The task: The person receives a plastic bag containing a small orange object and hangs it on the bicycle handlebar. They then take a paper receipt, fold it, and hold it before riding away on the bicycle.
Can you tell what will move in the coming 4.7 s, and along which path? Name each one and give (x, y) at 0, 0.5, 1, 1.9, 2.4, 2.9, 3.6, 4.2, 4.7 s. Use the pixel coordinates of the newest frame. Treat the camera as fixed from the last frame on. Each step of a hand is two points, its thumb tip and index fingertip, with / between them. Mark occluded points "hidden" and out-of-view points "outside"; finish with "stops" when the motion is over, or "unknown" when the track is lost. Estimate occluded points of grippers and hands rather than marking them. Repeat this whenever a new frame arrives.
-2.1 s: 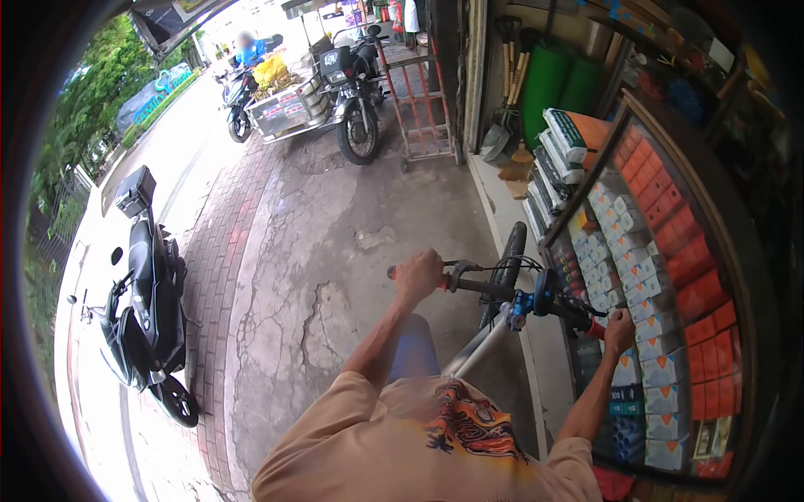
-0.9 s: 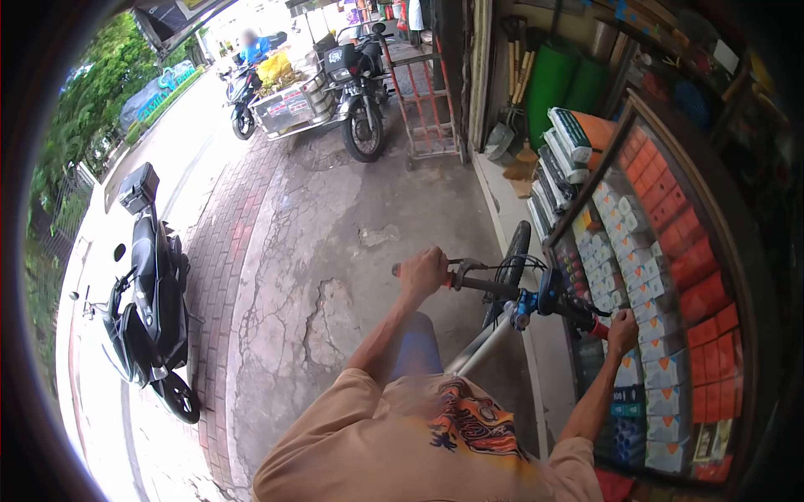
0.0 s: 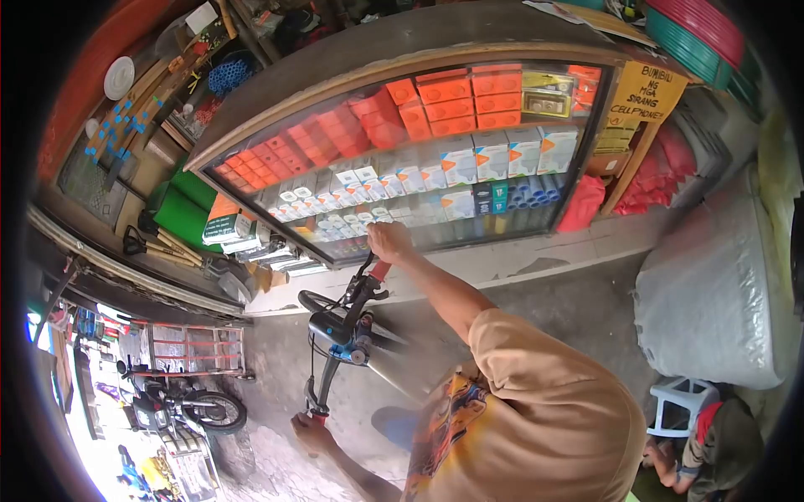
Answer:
left hand: (298, 414)/(304, 418) (300, 412)/(306, 414) (304, 405)/(310, 408) (308, 401)/(311, 404) (307, 405)/(310, 407) (309, 404)/(304, 405) (308, 408)/(302, 409) (308, 405)/(302, 408) (297, 411)/(297, 413)
right hand: (369, 238)/(377, 237) (375, 234)/(381, 235) (385, 228)/(390, 230) (385, 224)/(391, 226) (380, 227)/(386, 226) (376, 229)/(382, 229) (372, 233)/(379, 233) (374, 233)/(381, 236) (367, 236)/(375, 237)

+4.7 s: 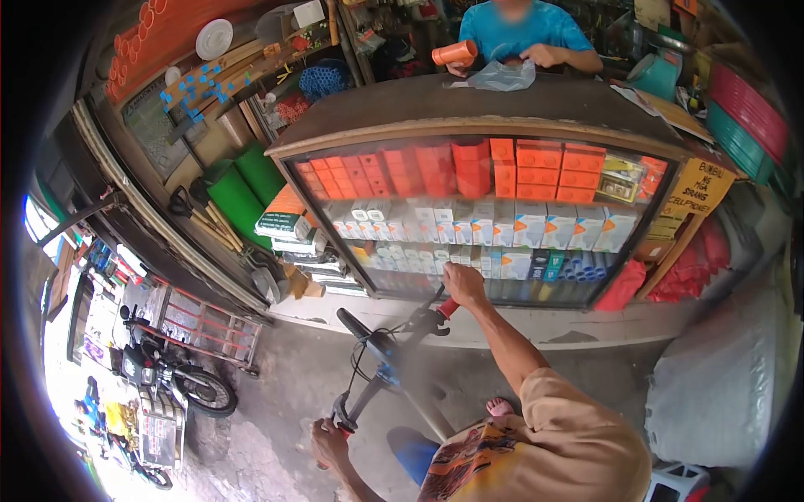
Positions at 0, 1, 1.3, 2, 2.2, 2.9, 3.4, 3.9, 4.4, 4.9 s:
silver bicycle with red grips: (389, 371) (384, 377) (392, 372) (399, 369) (398, 366) (404, 368) stops
left hand: (326, 420)/(323, 421) (318, 423)/(316, 425) (328, 417)/(325, 420) (338, 410)/(334, 414) (338, 410)/(335, 414) (348, 410)/(346, 417) stops
right hand: (444, 272)/(451, 274) (438, 276)/(442, 279) (449, 270)/(454, 273) (595, 135)/(614, 123) (626, 114)/(627, 110) (601, 157)/(608, 124) stops

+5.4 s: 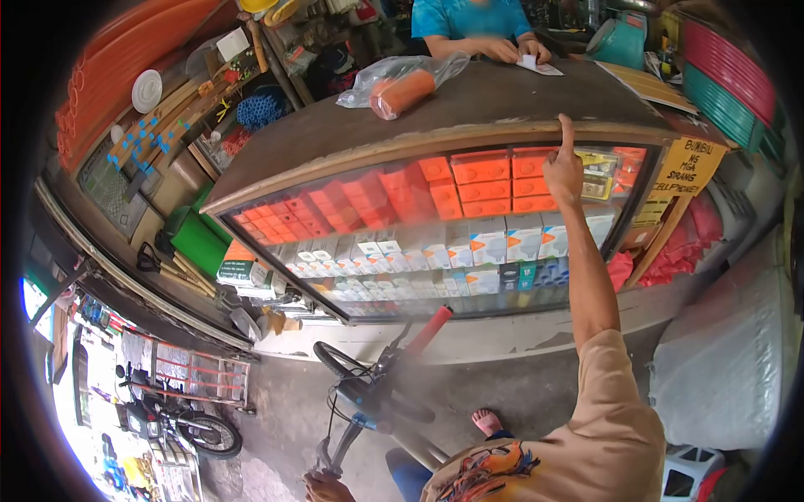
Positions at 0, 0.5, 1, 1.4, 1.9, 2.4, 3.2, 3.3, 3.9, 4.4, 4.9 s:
clear plastic bag with orange pipe fitting: (401, 87) (401, 87) (401, 87) (366, 86) (364, 100) (336, 242) (341, 395) (338, 413) (314, 501) (356, 436) (373, 406)
silver bicycle with red grips: (368, 418) (369, 418) (372, 414) (376, 411) (367, 417) (368, 424) (356, 434) stops
left hand: (315, 469)/(316, 474) (315, 469)/(317, 474) (313, 470)/(316, 473) (315, 470)/(317, 471) (315, 472)/(314, 475) (313, 477)/(313, 480) (300, 485)/(275, 464) (285, 485)/(262, 462) outside outside (273, 438)/(283, 397)
right hand: (554, 157)/(566, 117) (555, 158)/(566, 117) (485, 130)/(479, 113) (371, 102)/(370, 93) (412, 91)/(423, 83) (403, 253)/(398, 241) (373, 385)/(367, 363) (361, 394)/(356, 372) (354, 416)/(352, 398) (384, 378)/(379, 371) (407, 376)/(399, 370)

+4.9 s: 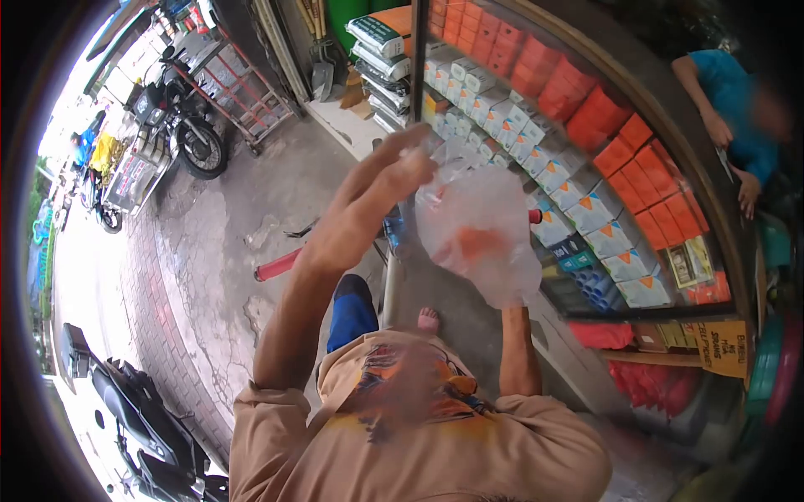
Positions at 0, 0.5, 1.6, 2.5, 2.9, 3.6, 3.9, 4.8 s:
clear plastic bag with orange pipe fitting: (477, 228) (503, 260) (518, 277) (314, 324) (426, 289) (515, 257) (521, 250) (473, 257)
left hand: (421, 162)/(426, 140) (445, 287)/(496, 223) (516, 268)/(504, 232) (312, 340)/(317, 335) (467, 321)/(475, 300) (535, 239)/(538, 235) (542, 233)/(547, 225) (501, 242)/(506, 219)
right hand: (500, 232)/(496, 222) (548, 251)/(546, 238) (542, 273)/(545, 255) (476, 286)/(471, 266) (444, 322)/(456, 257) (550, 224)/(555, 222) (541, 205)/(542, 200) (489, 214)/(490, 208)

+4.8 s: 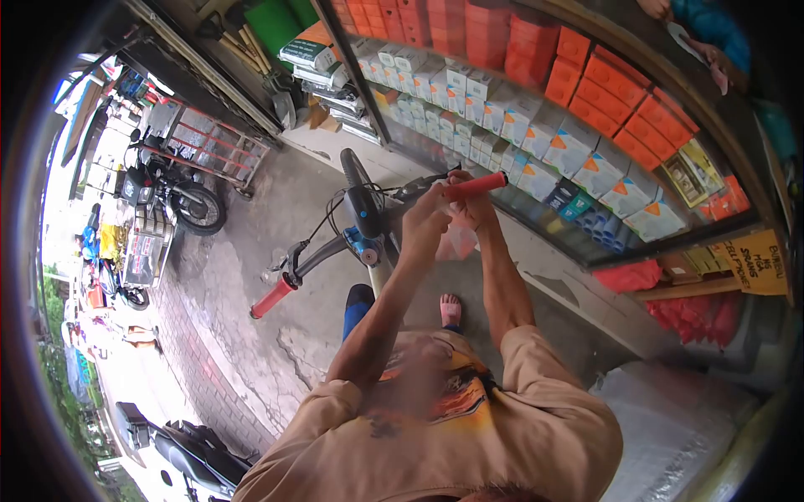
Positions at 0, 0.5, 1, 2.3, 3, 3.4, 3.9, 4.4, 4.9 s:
silver bicycle with red grips: (362, 245) (362, 245) (360, 241) (376, 232) (386, 233) (387, 229) (384, 230) (370, 232) (375, 233)
left hand: (445, 215)/(448, 189) (453, 211)/(454, 204) (259, 281)/(256, 267) (262, 274)/(265, 286) (266, 270)/(270, 285) (271, 268)/(275, 286) (266, 266)/(269, 284) (260, 271)/(263, 290) (256, 276)/(260, 291)
right hand: (445, 188)/(445, 181) (446, 198)/(443, 191) (535, 174)/(535, 169) (469, 154)/(481, 157) (499, 151)/(503, 155) (506, 154)/(504, 158) (505, 157)/(502, 162) (488, 159)/(486, 162) (490, 162)/(490, 164)

